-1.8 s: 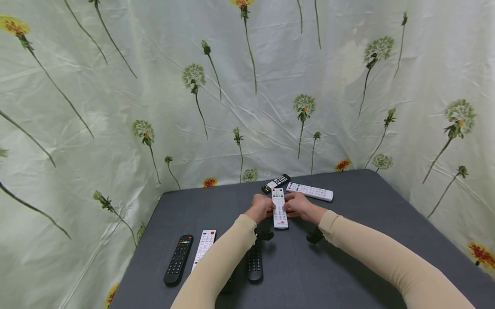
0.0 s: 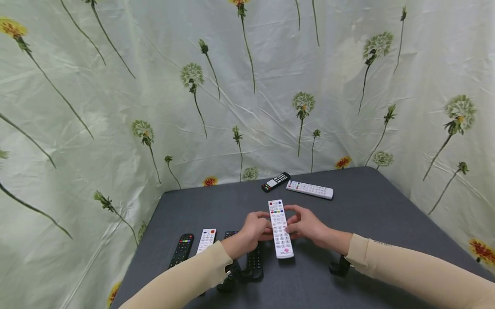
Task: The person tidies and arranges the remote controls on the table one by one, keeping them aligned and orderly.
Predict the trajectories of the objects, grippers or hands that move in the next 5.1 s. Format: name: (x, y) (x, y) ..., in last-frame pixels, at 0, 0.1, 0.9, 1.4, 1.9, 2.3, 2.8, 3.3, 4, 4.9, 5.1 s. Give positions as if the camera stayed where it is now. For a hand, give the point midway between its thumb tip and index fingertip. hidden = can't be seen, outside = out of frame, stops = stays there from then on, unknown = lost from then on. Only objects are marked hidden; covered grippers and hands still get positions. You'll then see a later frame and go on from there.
white remote with red logo: (280, 228) (281, 232) (280, 248) stops
left hand: (270, 222) (270, 225) (273, 240) (273, 242) (272, 241) (273, 240) (266, 214) (256, 188) (253, 181) stops
right hand: (283, 219) (283, 223) (283, 239) (283, 241) (283, 242) (285, 239) (286, 212) (282, 184) (284, 171) stops

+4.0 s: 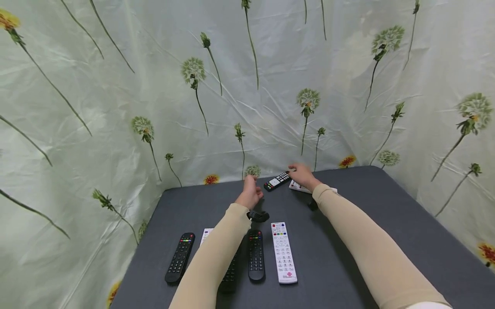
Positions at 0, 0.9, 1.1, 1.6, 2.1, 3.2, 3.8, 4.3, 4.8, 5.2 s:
black remote with white buttons: (278, 180) (278, 180) (277, 179) (276, 185) (274, 182) (283, 184) (300, 205) (305, 228) (308, 238) (307, 244)
left hand: (255, 180) (258, 178) (258, 178) (252, 185) (256, 185) (274, 181) (288, 200) (291, 219) (295, 227) (298, 231)
right hand: (287, 170) (287, 174) (287, 173) (288, 182) (286, 177) (287, 185) (301, 203) (305, 226) (309, 238) (309, 245)

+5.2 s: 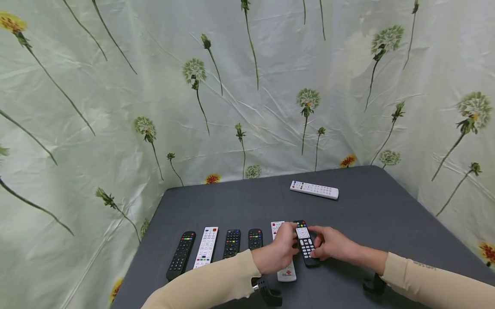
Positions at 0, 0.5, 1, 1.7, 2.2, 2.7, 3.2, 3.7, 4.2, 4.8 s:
left hand: (298, 229) (296, 229) (297, 225) (291, 185) (295, 184) (300, 188) (300, 187) (302, 187) (298, 181) (301, 178)
right hand: (308, 244) (308, 245) (310, 237) (314, 191) (312, 175) (317, 176) (315, 185) (315, 189) (312, 185) (314, 183)

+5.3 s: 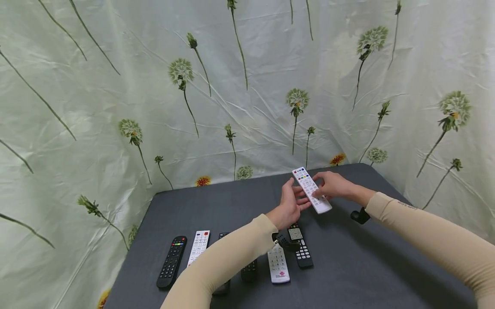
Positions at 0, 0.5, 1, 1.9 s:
white remote with colored buttons: (312, 190) (319, 205) (323, 224) (324, 235)
left hand: (298, 183) (304, 198) (308, 214) (312, 221)
right hand: (311, 188) (318, 202) (323, 221) (325, 233)

